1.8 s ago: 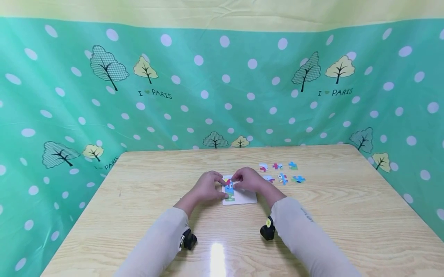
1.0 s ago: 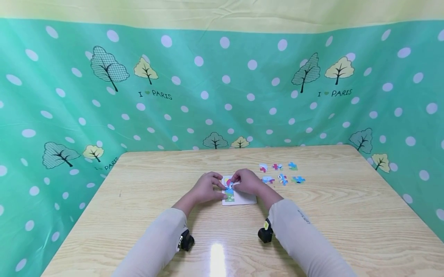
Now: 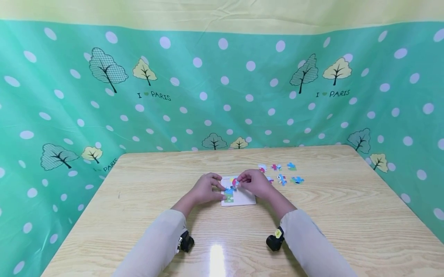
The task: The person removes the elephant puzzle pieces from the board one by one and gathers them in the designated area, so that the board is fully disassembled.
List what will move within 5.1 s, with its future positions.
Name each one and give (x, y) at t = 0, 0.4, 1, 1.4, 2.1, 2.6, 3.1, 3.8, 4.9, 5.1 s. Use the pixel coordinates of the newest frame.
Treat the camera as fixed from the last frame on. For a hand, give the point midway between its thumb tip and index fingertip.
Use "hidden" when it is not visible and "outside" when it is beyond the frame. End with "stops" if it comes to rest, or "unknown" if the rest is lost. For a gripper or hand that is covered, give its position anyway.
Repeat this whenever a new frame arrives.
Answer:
red and yellow puzzle piece: (234, 182) (239, 182) (245, 184) (251, 185) (261, 188) (268, 195) (271, 192) stops
right hand: (236, 184) (239, 184) (247, 186) (253, 188) (264, 192) (271, 197) (274, 196) (272, 195) (259, 186) (255, 185)

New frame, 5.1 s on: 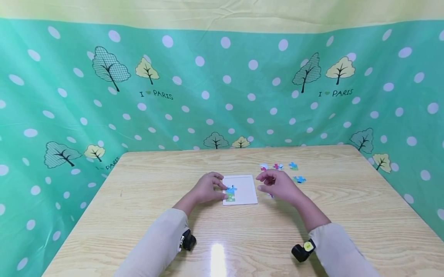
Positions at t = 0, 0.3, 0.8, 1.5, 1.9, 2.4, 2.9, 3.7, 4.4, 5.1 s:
light blue puzzle piece: (231, 190) (231, 190) (231, 190) (231, 190) (231, 190) (231, 189) (232, 188) (242, 187) (254, 185) (266, 184)
right hand: (257, 185) (250, 185) (238, 185) (231, 190) (231, 190) (231, 189) (233, 188) (243, 186) (256, 186) (269, 187)

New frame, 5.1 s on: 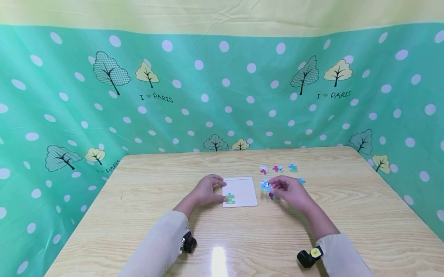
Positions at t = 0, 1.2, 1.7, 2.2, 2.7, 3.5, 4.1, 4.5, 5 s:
light blue puzzle piece: (266, 185) (285, 189) (288, 192) stops
right hand: (268, 189) (287, 192) (291, 193) (291, 195) (290, 194) (289, 187) (277, 184) (266, 186) (256, 186)

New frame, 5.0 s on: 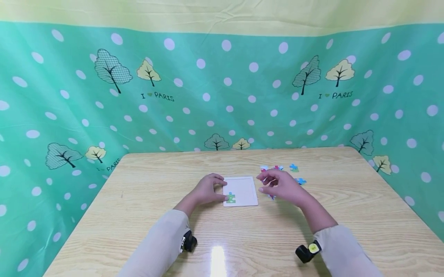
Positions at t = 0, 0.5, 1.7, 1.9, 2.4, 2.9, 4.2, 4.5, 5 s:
green corner puzzle piece: (231, 199) (231, 199) (230, 198) (230, 198) (231, 197) (234, 195) (253, 193) (260, 192) (275, 191)
right hand: (257, 186) (242, 187) (228, 200) (228, 200) (230, 196) (233, 194) (253, 191) (260, 191) (275, 188)

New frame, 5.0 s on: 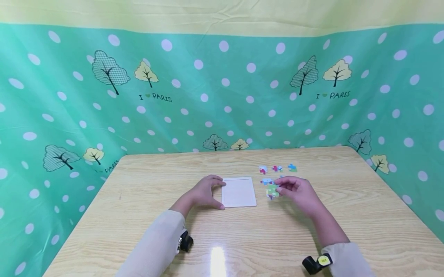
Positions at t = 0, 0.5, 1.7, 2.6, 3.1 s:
green corner puzzle piece: (273, 191) (289, 190) (302, 192) stops
right hand: (274, 188) (290, 188) (303, 191) stops

